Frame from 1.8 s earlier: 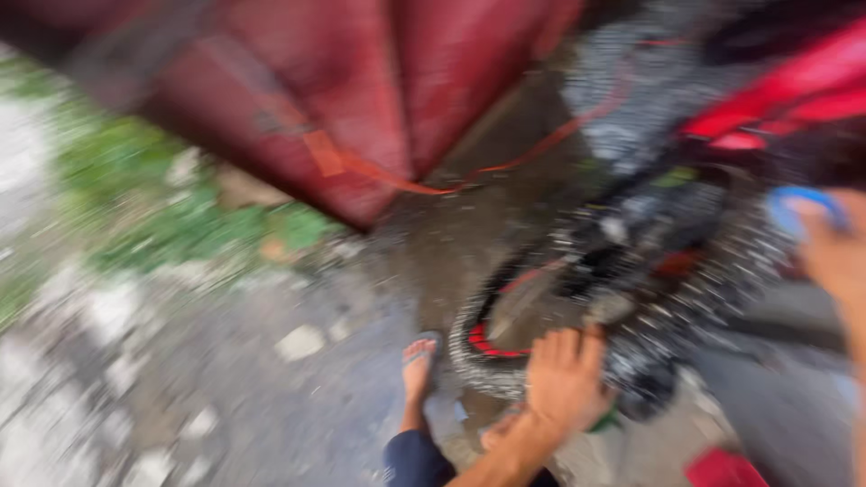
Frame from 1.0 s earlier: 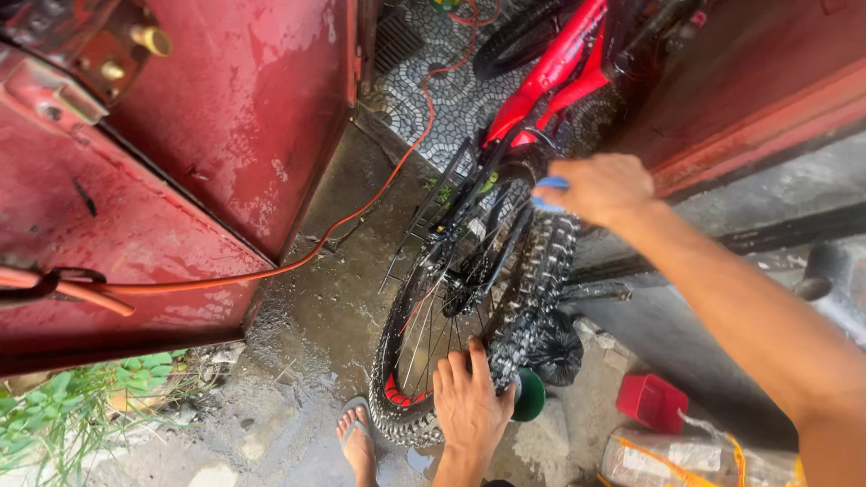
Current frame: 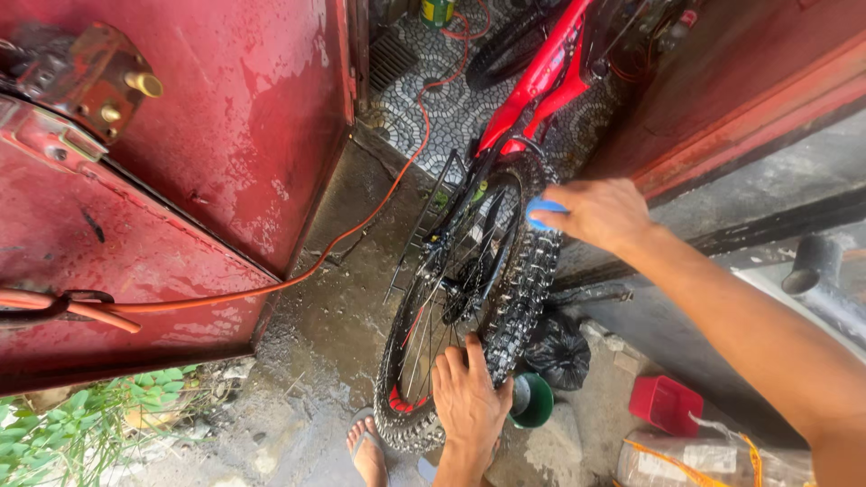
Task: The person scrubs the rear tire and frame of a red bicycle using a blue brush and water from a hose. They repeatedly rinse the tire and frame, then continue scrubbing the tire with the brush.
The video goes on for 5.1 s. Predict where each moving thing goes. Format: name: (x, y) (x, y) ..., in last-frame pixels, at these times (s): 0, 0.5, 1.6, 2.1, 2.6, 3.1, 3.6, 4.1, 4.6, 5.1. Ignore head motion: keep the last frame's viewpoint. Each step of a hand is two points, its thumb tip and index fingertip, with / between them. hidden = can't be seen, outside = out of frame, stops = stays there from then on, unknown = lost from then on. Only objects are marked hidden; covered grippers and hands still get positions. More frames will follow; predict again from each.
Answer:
blue scrub brush: (545, 214) (537, 216) (509, 268) (536, 270) (525, 272) (549, 279) outside outside (558, 412) (552, 325)
bicycle rear wheel with knobby tire: (468, 298) (475, 299) (470, 309) (466, 307) (466, 311) (470, 311) (503, 342) (503, 368) (495, 362) (481, 318)
left hand: (511, 376)/(470, 329) (512, 376)/(470, 331) (518, 372)/(478, 336) (519, 369)/(482, 337) (522, 368)/(488, 340) (524, 368)/(492, 342) (540, 374)/(500, 319) (483, 478)/(451, 421) (494, 462)/(461, 403) (511, 396)/(487, 350)
right hand: (527, 221)/(540, 205) (524, 222)/(541, 208) (506, 271)/(517, 254) (531, 282)/(540, 263) (518, 281)/(534, 265) (552, 291)/(565, 277) outside outside (556, 433)/(571, 405) (542, 335)/(553, 308)

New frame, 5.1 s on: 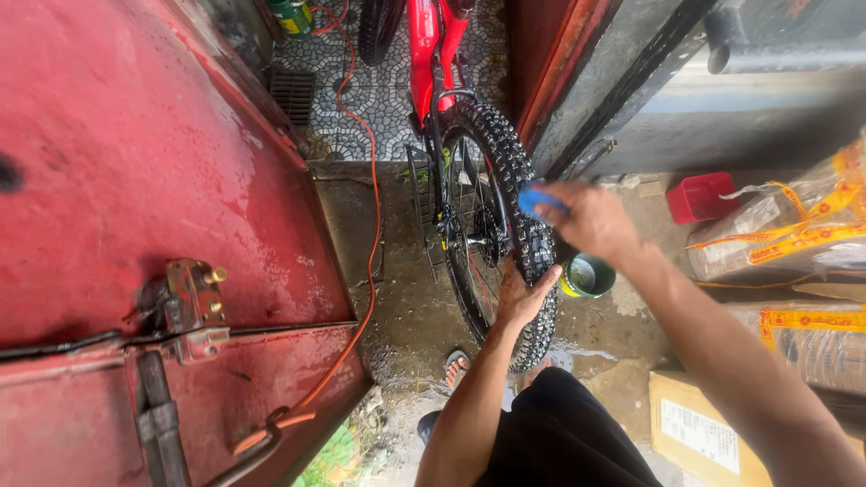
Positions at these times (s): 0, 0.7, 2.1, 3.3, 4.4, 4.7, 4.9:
blue scrub brush: (540, 203) (515, 226) (516, 223) (502, 201) (486, 136) (511, 212) (486, 144)
bicycle rear wheel with knobby tire: (498, 235) (483, 236) (507, 214) (495, 199) (500, 199) stops
left hand: (554, 269)/(519, 253) (552, 266)/(509, 238) (499, 182)/(496, 191) (491, 161)/(492, 170) (482, 121)/(477, 132) (500, 174)/(497, 184) (481, 116)/(477, 130)
right hand: (538, 214)/(532, 192) (511, 219)/(513, 200) (545, 183)/(537, 186) (541, 208)/(544, 203) (545, 200)/(547, 197) (538, 197)/(551, 172) (544, 224)/(552, 200)

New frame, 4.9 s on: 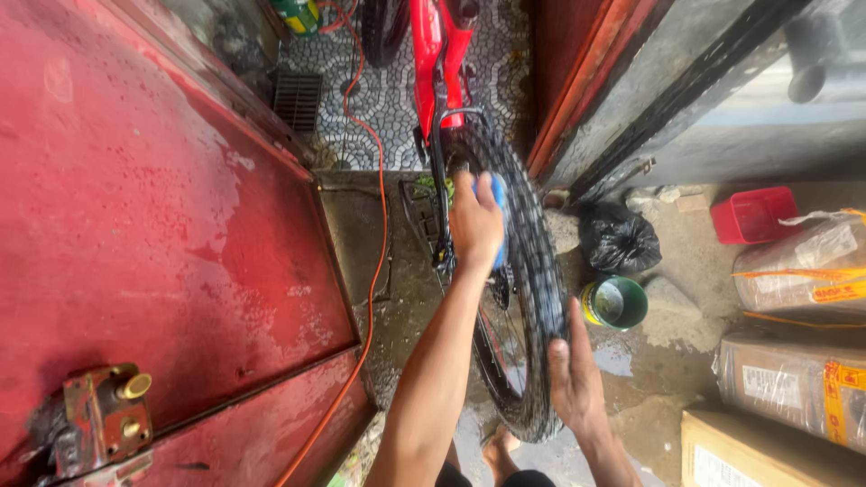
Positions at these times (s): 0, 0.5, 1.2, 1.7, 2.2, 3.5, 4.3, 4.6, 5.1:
blue scrub brush: (497, 216) (501, 243) (490, 216) (502, 220) (519, 283) (523, 290) (525, 302) (506, 204) (497, 191)
left hand: (491, 185)/(488, 198) (492, 208)/(488, 218) (484, 196)/(483, 209) (495, 209)/(495, 221) (504, 242)/(502, 254) (507, 263)/(505, 273) (511, 265)/(508, 272) (499, 191)/(496, 199) (490, 188)/(490, 199)
right hand: (558, 330)/(571, 296) (558, 313)/(563, 289) (547, 265)/(547, 239) (554, 247)/(553, 227) (560, 259)/(559, 240) (559, 298)/(564, 275) (557, 285)/(559, 265) (557, 254)/(556, 237) (541, 215)/(536, 208)

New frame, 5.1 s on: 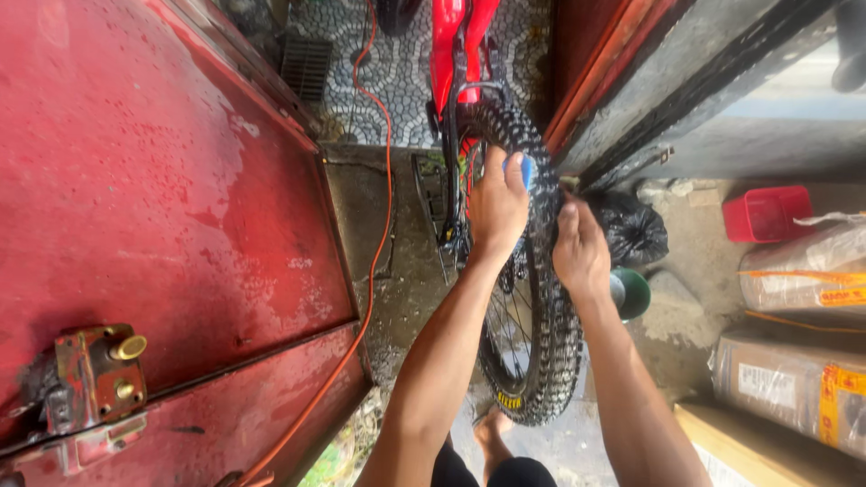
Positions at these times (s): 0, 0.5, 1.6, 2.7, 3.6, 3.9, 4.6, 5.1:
blue scrub brush: (525, 177) (529, 203) (539, 294) (533, 317) (536, 311) (529, 199) (533, 238) (533, 228)
left hand: (519, 174)/(516, 185) (522, 198)/(519, 210) (528, 252)/(524, 260) (517, 279)/(517, 287) (532, 289)/(525, 295) (523, 178)/(517, 187) (526, 213)/(520, 223) (527, 210)/(520, 214)
right hand: (569, 207)/(562, 198) (575, 212)/(566, 206) (576, 301)/(575, 291) (573, 261)/(567, 266) (572, 278)/(565, 281) (575, 246)/(571, 252) (572, 219)/(563, 229) (572, 225)/(563, 237)

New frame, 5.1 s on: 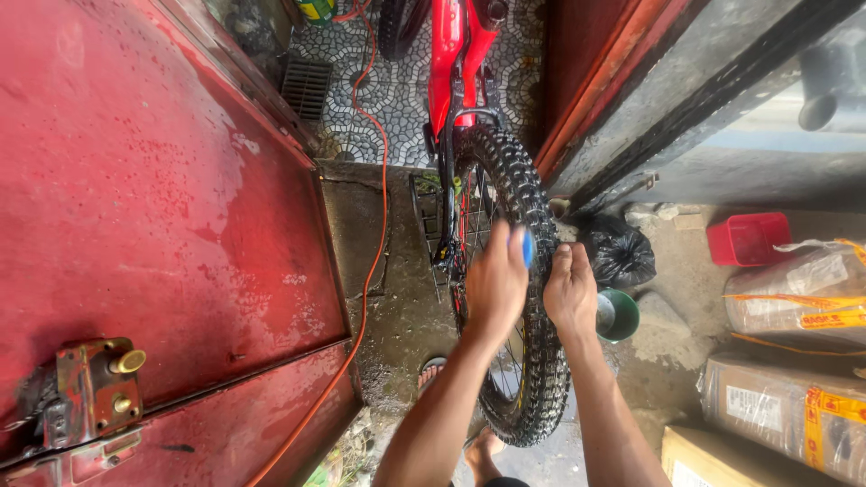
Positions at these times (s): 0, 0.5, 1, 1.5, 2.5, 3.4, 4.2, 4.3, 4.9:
blue scrub brush: (525, 250) (527, 270) (526, 286) (517, 197) (511, 210) (530, 250) (497, 194) (506, 209) (530, 228)
bicycle rear wheel with knobby tire: (511, 281) (515, 282) (517, 287) (530, 279) (507, 269) (513, 270) (512, 276) (512, 278) (518, 281)
left hand: (519, 234)/(513, 236) (520, 247)/(514, 256) (515, 260)/(513, 272) (510, 158)/(508, 168) (504, 199)/(502, 211) (521, 231)/(516, 240) (494, 150)/(489, 163) (499, 172)/(497, 187) (521, 204)/(518, 216)
right hand: (565, 247)/(556, 258) (573, 255)/(564, 266) (580, 277)/(571, 285) (585, 332)/(593, 301) (567, 290)/(568, 274) (565, 255)/(561, 251) (562, 340)/(569, 317) (563, 332)/(569, 310) (572, 271)/(567, 281)

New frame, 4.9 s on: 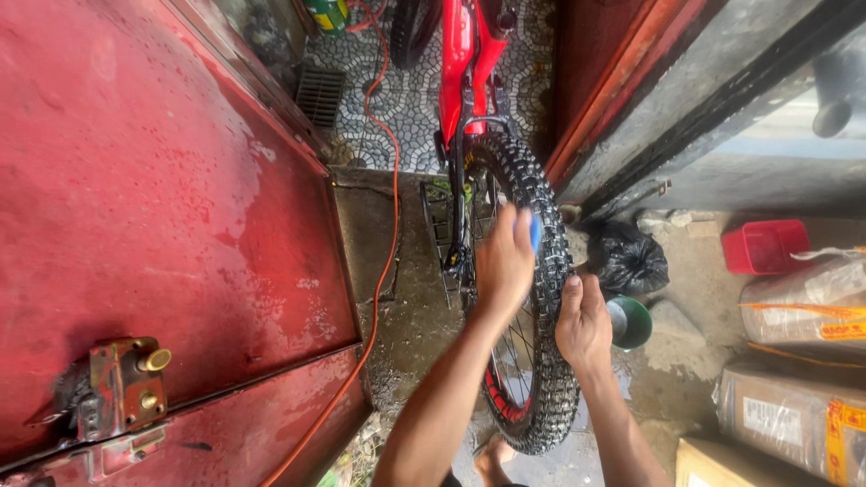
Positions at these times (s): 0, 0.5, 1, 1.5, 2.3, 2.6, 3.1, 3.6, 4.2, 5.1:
blue scrub brush: (532, 237) (528, 256) (528, 289) (532, 339) (534, 348) (506, 230) (518, 238) (512, 207) (440, 399) outside
bicycle rear wheel with knobby tire: (521, 288) (519, 290) (514, 286) (517, 280) (522, 288) (519, 287) (519, 288) (519, 280) (505, 312) (484, 366)
left hand: (523, 214)/(521, 225) (518, 236)/(518, 246) (518, 254)/(515, 265) (522, 310)/(522, 322) (520, 293)/(520, 300) (503, 201)/(502, 213) (509, 214)/(509, 227) (507, 190)/(506, 199) (434, 374)/(422, 366) outside
right hand: (574, 279)/(569, 288) (571, 266)/(565, 275) (566, 259)/(561, 269) (559, 222)/(559, 233) (574, 262)/(566, 266) (575, 272)/(565, 276) (570, 265)/(561, 275) (572, 255)/(567, 261) (553, 336)/(563, 311) (347, 476)/(322, 468)

